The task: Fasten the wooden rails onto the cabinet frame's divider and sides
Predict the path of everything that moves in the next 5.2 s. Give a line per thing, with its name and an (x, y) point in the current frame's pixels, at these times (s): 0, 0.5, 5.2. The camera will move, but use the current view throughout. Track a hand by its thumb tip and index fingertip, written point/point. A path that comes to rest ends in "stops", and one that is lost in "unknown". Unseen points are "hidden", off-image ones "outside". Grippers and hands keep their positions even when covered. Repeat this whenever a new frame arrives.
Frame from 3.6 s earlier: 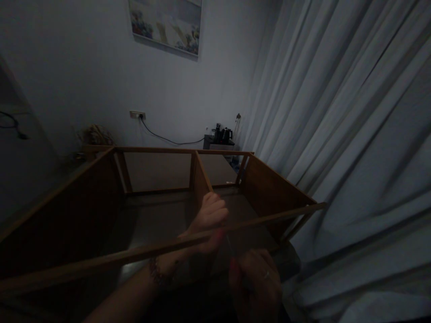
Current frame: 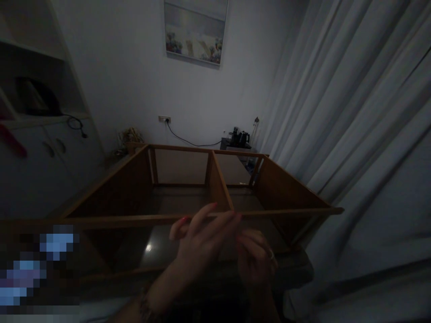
left hand: (230, 231)/(239, 217) (225, 227)/(238, 216) (77, 209)/(71, 220)
right hand: (242, 242)/(238, 241) (241, 241)/(237, 240) (183, 295)/(180, 301)

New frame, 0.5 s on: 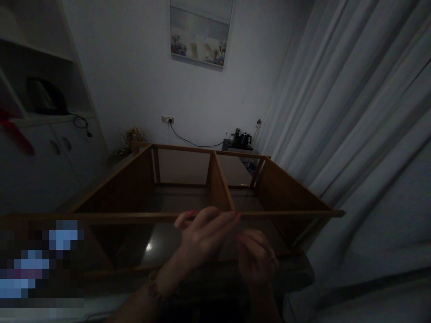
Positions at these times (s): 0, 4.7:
left hand: (226, 226)/(239, 216) (81, 205)/(76, 216)
right hand: (241, 240)/(238, 240) (183, 294)/(180, 300)

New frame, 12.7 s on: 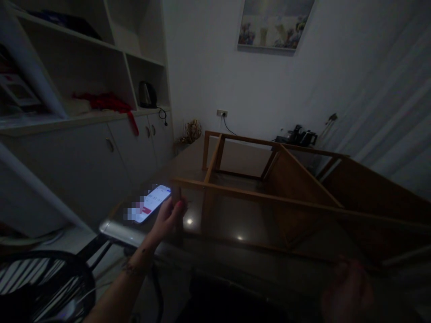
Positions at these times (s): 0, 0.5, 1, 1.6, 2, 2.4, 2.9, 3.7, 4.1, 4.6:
wooden shelf frame with rails: (296, 188) (289, 186) (291, 181) (291, 181) (291, 181) (291, 181) (291, 181) (291, 181) (289, 178) (287, 180)
small screw: hidden hidden hidden hidden hidden hidden (347, 258) (366, 260) (330, 224) (321, 214)
left hand: (182, 202)/(184, 205) (177, 192)/(178, 195) (299, 279)/(298, 249) (333, 263)/(343, 260) (312, 241)/(323, 235) (332, 248)/(332, 245) (338, 265)/(344, 268) (344, 262)/(334, 255) (321, 218)/(336, 194) (305, 212)/(323, 198)
right hand: (353, 266)/(341, 265) (320, 250)/(312, 250) (309, 254)/(295, 251) (329, 252)/(312, 241) (318, 252)/(311, 253) (314, 257)/(311, 256) (359, 280)/(342, 260) (364, 265)/(359, 265) (337, 233)/(332, 236) (329, 223)/(330, 222)

